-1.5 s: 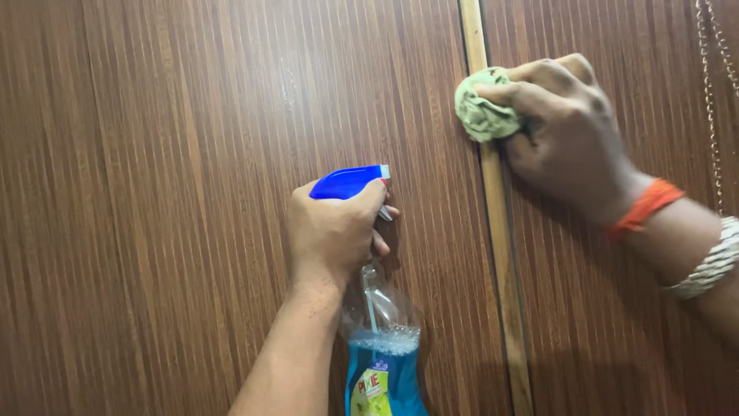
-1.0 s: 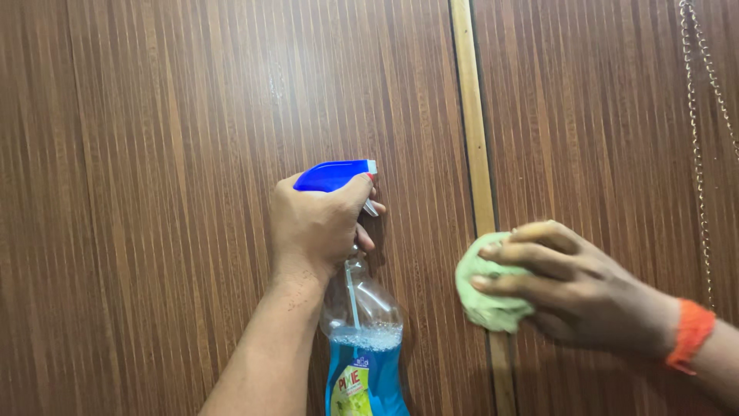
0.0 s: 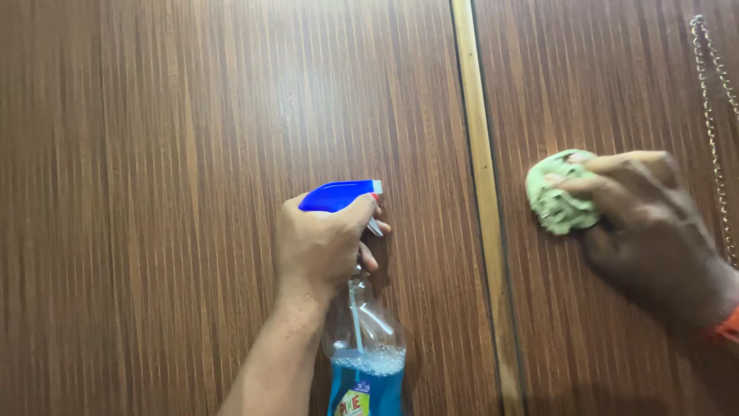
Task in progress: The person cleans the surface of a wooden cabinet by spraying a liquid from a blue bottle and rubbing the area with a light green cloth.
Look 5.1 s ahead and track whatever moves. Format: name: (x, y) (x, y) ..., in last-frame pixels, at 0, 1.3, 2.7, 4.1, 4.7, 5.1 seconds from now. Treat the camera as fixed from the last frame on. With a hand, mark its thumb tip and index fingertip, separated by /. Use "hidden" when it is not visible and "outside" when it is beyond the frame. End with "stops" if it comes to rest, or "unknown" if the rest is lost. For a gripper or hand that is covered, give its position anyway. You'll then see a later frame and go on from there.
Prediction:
blue spray bottle: (364, 328) (370, 335) (362, 324) (349, 336) (350, 329) (354, 335)
light green cloth: (562, 192) (589, 130) (601, 190) (532, 309) (472, 185) (486, 270)
left hand: (369, 193)/(376, 202) (377, 196)/(381, 211) (375, 203)/(375, 205) (351, 213)/(360, 219) (352, 211)/(360, 214) (358, 213)/(366, 220)
right hand: (568, 213)/(555, 183) (579, 151)/(597, 139) (589, 216)/(589, 180) (549, 345)/(523, 316) (468, 212)/(475, 188) (491, 305)/(474, 281)

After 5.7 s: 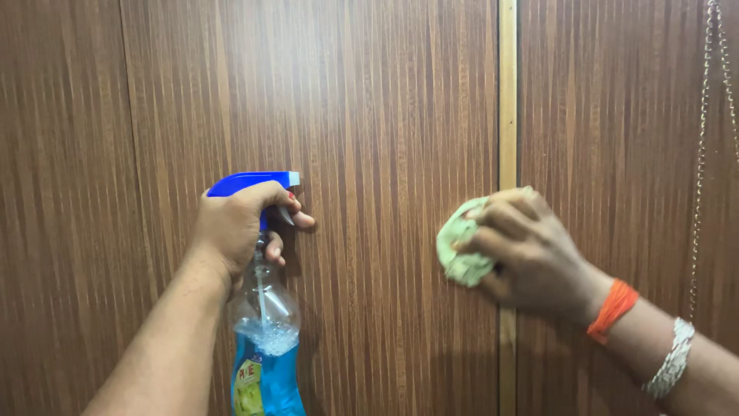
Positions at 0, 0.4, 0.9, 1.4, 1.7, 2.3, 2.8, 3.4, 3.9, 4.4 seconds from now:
blue spray bottle: (264, 309) (269, 313) (258, 317) (258, 316) (256, 316) (251, 313) (264, 300) (280, 300) (274, 293) (278, 298)
light green cloth: (470, 242) (476, 72) (485, 212) (558, 173) (549, 69) (510, 198) (493, 202) (506, 71) (459, 179) (517, 213)
left hand: (281, 195)/(293, 201) (283, 200)/(296, 207) (270, 200)/(282, 205) (265, 201)/(279, 198) (263, 205)/(277, 209) (281, 202)/(290, 209) (283, 183)/(296, 189) (285, 176)/(299, 183) stops
right hand: (455, 261)/(463, 244) (486, 93)/(492, 88) (488, 225)/(484, 223) (552, 190)/(557, 182) (561, 88)/(551, 77) (492, 240)/(493, 205) (476, 226)/(482, 191) (508, 104)/(504, 84) (454, 203)/(451, 178) (505, 240)/(502, 212)

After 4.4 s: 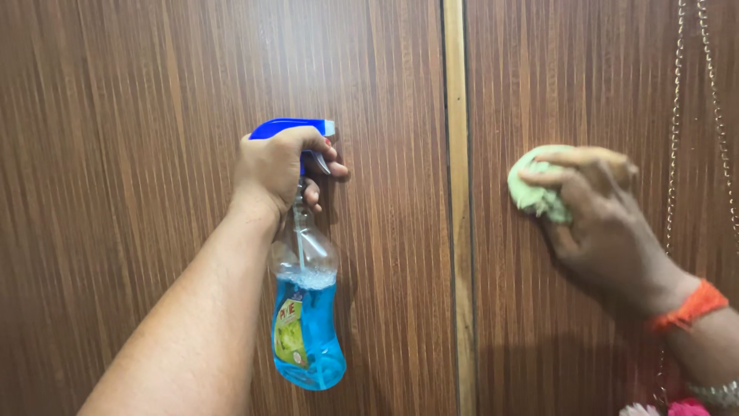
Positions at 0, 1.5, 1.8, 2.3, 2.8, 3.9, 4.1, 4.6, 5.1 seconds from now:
light green cloth: (542, 183) (517, 45) (490, 130) (525, 57) (441, 198) (457, 193) (492, 195) (498, 34) (490, 36)
right hand: (527, 210)/(526, 182) (517, 69)/(518, 43) (488, 151)/(482, 123) (518, 84)/(521, 64) (431, 226)/(424, 203) (447, 225)/(439, 209) (486, 220)/(483, 203) (511, 70)/(499, 44) (495, 69)/(489, 43)

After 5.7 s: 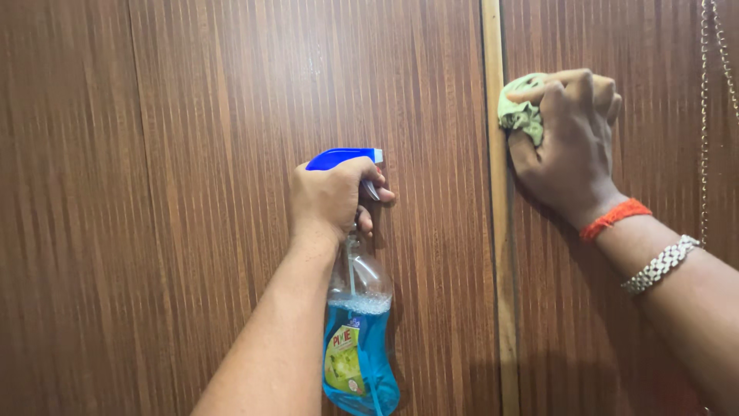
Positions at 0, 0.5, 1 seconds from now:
light green cloth: (524, 105) (532, 217) (542, 116)
right hand: (524, 127)/(527, 112) (527, 233)/(526, 213) (538, 133)/(540, 126)

